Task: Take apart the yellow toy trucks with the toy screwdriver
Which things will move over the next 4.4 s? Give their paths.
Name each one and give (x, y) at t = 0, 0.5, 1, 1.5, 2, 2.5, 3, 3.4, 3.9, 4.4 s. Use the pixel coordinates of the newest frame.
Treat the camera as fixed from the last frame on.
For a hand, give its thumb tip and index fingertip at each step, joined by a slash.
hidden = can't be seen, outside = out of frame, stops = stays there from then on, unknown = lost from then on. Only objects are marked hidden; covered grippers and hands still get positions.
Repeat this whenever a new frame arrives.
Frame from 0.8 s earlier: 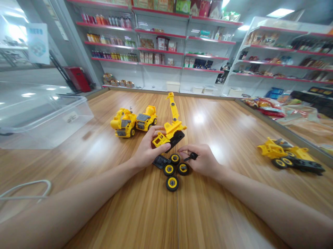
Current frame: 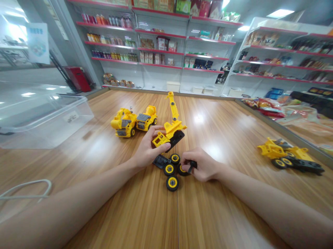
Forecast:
yellow crane body with boom: (175, 123) (175, 123) (179, 124) (189, 131) (195, 127) stops
yellow toy truck cab: (160, 140) (160, 140) (162, 143) (166, 147) (161, 138) (165, 141) (167, 140) stops
black toy truck chassis: (176, 139) (176, 139) (179, 142) (184, 152) (183, 144) stops
black toy screwdriver: (192, 165) (190, 163) (197, 149) hidden hidden hidden hidden hidden hidden hidden
gray plastic plate: (160, 162) (160, 162) (160, 162) (160, 162) (160, 162) (160, 162) (164, 160) (164, 159) (164, 156) (163, 154)
left hand: (170, 145)/(165, 131) (170, 145)/(165, 130) (172, 151)/(167, 133) (175, 158)/(176, 138) (167, 141)/(166, 127) (165, 146)/(168, 136) (170, 159)/(169, 158) (169, 157)/(169, 157) (171, 156)/(169, 157) (167, 154)/(168, 155)
right hand: (186, 169)/(186, 169) (185, 162)/(181, 162) (184, 147)/(186, 141) (187, 145)/(184, 141) (192, 137)/(190, 135) (193, 136)/(191, 136) stops

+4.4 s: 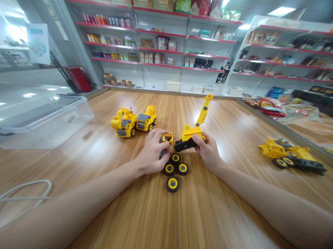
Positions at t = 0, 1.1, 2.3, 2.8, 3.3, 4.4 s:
black toy truck chassis: (186, 145) (186, 145) (185, 146) (181, 150) (176, 144) (182, 152)
gray plastic plate: (163, 154) (165, 161) (162, 157) (164, 160) stops
black and yellow toy wheel: (169, 169) (175, 172) stops
left hand: (167, 154)/(168, 155) (168, 164)/(172, 162) (166, 153)/(170, 149) (177, 159)/(178, 139) (175, 151)/(175, 139) (178, 161)/(183, 145)
right hand: (194, 135)/(192, 138) (194, 135)/(191, 137) (193, 136)/(190, 137) (192, 141)/(188, 141) (200, 133)/(200, 142) (191, 143)/(193, 140)

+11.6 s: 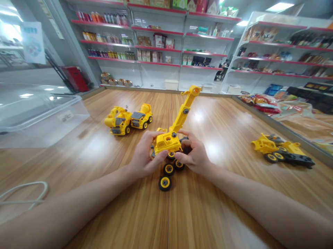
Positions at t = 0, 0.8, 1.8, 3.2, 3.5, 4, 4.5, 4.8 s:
yellow crane body with boom: (172, 133) (179, 144) (162, 146) (164, 148) stops
black toy screwdriver: hidden (193, 141) (181, 146) (179, 147) (178, 148) (179, 149) (177, 145) (176, 145)
gray toy screw: (174, 134) hidden (167, 144) (169, 146) stops
left hand: (166, 152)/(164, 136) (164, 156)/(169, 137) (166, 149)/(169, 143) (169, 150)/(171, 145) (169, 151)/(171, 147) (166, 144)/(167, 147) stops
right hand: (172, 155)/(176, 135) (185, 139)/(186, 145) (179, 144)/(176, 146) (177, 149)/(173, 146) stops

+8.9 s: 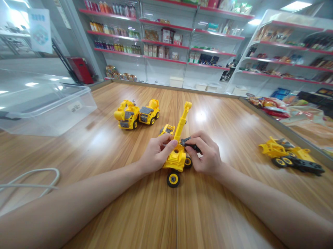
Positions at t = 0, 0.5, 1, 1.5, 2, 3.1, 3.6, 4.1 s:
yellow crane body with boom: (177, 147) (177, 147) (166, 137) (165, 135) (165, 134) (179, 156) (183, 163) (183, 162)
black toy screwdriver: (193, 147) (191, 147) (191, 148) (189, 150) (187, 147) (198, 148) (202, 143) (212, 158)
left hand: (178, 143)/(176, 147) (178, 144)/(177, 148) (165, 129)/(166, 138) (165, 128)/(164, 137) (164, 127)/(164, 137) (182, 149)/(177, 161) (191, 164)/(190, 169) (193, 170)/(188, 173)
right hand: (189, 149)/(186, 144) (186, 148)/(184, 144) (186, 146)/(183, 143) (179, 150)/(178, 148) (180, 144)/(178, 143) (185, 145)/(186, 145) (192, 143)/(190, 151) (197, 155)/(194, 154)

